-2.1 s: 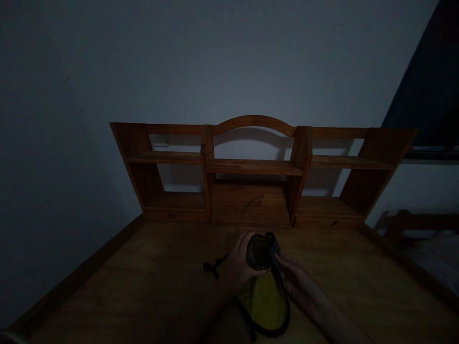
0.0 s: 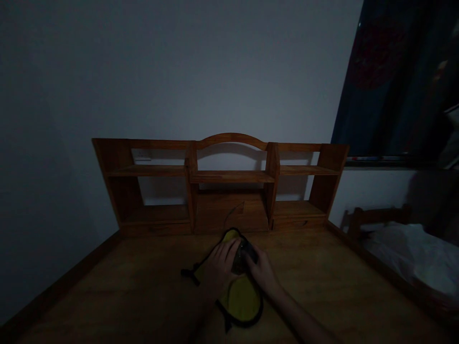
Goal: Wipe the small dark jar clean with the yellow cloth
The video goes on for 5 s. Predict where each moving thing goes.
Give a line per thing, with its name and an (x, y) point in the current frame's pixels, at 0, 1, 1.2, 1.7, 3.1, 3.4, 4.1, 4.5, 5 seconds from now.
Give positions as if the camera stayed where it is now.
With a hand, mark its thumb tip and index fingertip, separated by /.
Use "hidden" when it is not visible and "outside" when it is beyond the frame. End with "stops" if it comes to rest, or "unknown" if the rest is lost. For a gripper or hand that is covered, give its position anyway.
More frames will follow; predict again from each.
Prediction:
small dark glass jar: (239, 258) (245, 264) (246, 265) (241, 258) (241, 263) stops
yellow cloth with dark trim: (239, 289) (243, 291) (246, 283) (234, 285) (241, 287) (244, 289) (242, 286) (241, 289) (239, 291)
left hand: (245, 270)/(241, 242) (246, 272)/(249, 247) (248, 277)/(251, 245) (244, 271)/(240, 237) (246, 274)/(245, 246) (247, 277)/(247, 248) (245, 275)/(245, 247) (246, 275)/(247, 249) (247, 277)/(249, 251)
right hand: (246, 254)/(243, 245) (254, 255)/(248, 245) (255, 256)/(247, 245) (249, 257)/(243, 248) (260, 252)/(257, 231) unknown

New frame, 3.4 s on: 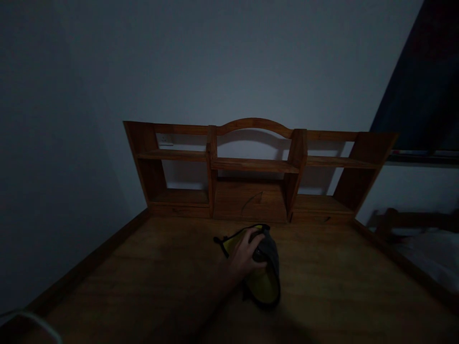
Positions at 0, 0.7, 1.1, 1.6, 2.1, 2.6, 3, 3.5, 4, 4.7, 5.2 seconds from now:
yellow cloth with dark trim: (261, 273) (260, 271) (258, 273) (255, 274) (255, 274) (251, 275) (252, 276) (253, 278) (249, 275) (251, 282) (253, 279)

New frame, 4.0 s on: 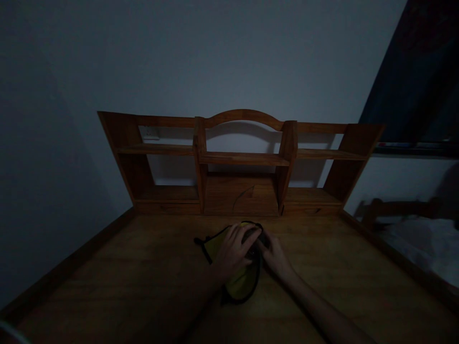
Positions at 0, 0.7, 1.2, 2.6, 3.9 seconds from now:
yellow cloth with dark trim: (240, 270) (242, 277) (244, 275) (248, 279) (251, 282)

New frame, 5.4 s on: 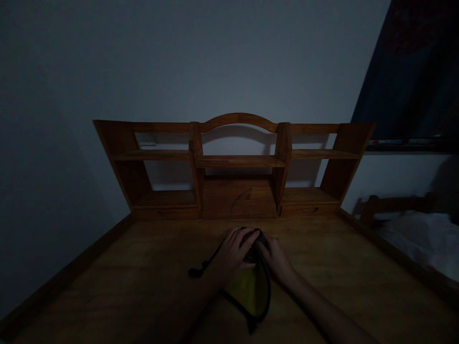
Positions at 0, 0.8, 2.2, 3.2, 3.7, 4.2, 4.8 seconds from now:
small dark glass jar: (250, 250) (248, 248) (249, 249) (248, 248) (247, 242) (245, 236) (249, 236)
yellow cloth with dark trim: (247, 284) (244, 284) (247, 286) (245, 286) (249, 284) (254, 280) (262, 265)
left hand: (257, 264)/(259, 233) (253, 261)/(257, 231) (256, 260)/(256, 230) (254, 261)/(256, 230) (252, 253)/(249, 225) (255, 247)/(239, 220) (256, 248)/(242, 220)
right hand: (258, 242)/(252, 236) (255, 245)/(251, 228) (256, 241)/(249, 240) (254, 242)/(248, 237) (255, 235)/(249, 238) (259, 240)/(252, 230) (266, 228)/(259, 227)

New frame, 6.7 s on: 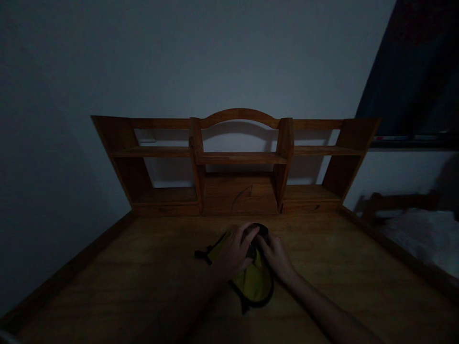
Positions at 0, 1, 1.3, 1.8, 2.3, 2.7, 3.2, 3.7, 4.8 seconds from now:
small dark glass jar: (252, 245) (254, 245) (254, 245) (254, 245) (251, 240) (245, 233) stops
left hand: (249, 255)/(258, 229) (258, 258)/(258, 226) (257, 259)/(257, 226) (256, 258)/(258, 226) (254, 252)/(253, 222) (252, 244)/(242, 216) (254, 241)/(240, 216) (250, 238)/(236, 213) (250, 244)/(238, 214)

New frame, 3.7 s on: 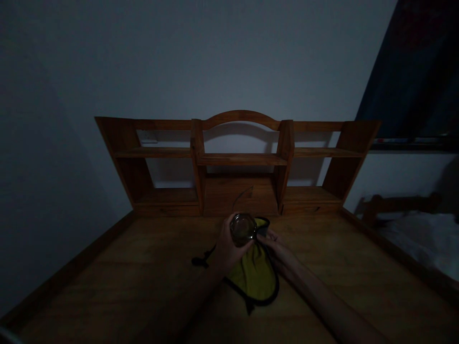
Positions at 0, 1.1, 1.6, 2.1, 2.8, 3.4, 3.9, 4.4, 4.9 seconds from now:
small dark glass jar: (242, 229) (244, 232) (244, 233) (240, 235) (245, 240) (244, 236) (244, 234) (240, 232) (239, 231)
left hand: (251, 239)/(236, 214) (250, 245)/(239, 215) (250, 242)/(239, 218) (254, 247)/(238, 220) (250, 247)/(248, 222) (252, 247)/(242, 220) (249, 245)/(241, 219) (246, 242)/(238, 218) (242, 239)/(236, 216)
right hand: (258, 237)/(255, 229) (259, 235)/(251, 230) (251, 245)/(252, 223) (255, 240)/(248, 225) (254, 243)/(252, 221) (258, 237)/(253, 226) (254, 245)/(252, 225) (254, 247)/(245, 234) (255, 249)/(242, 236)

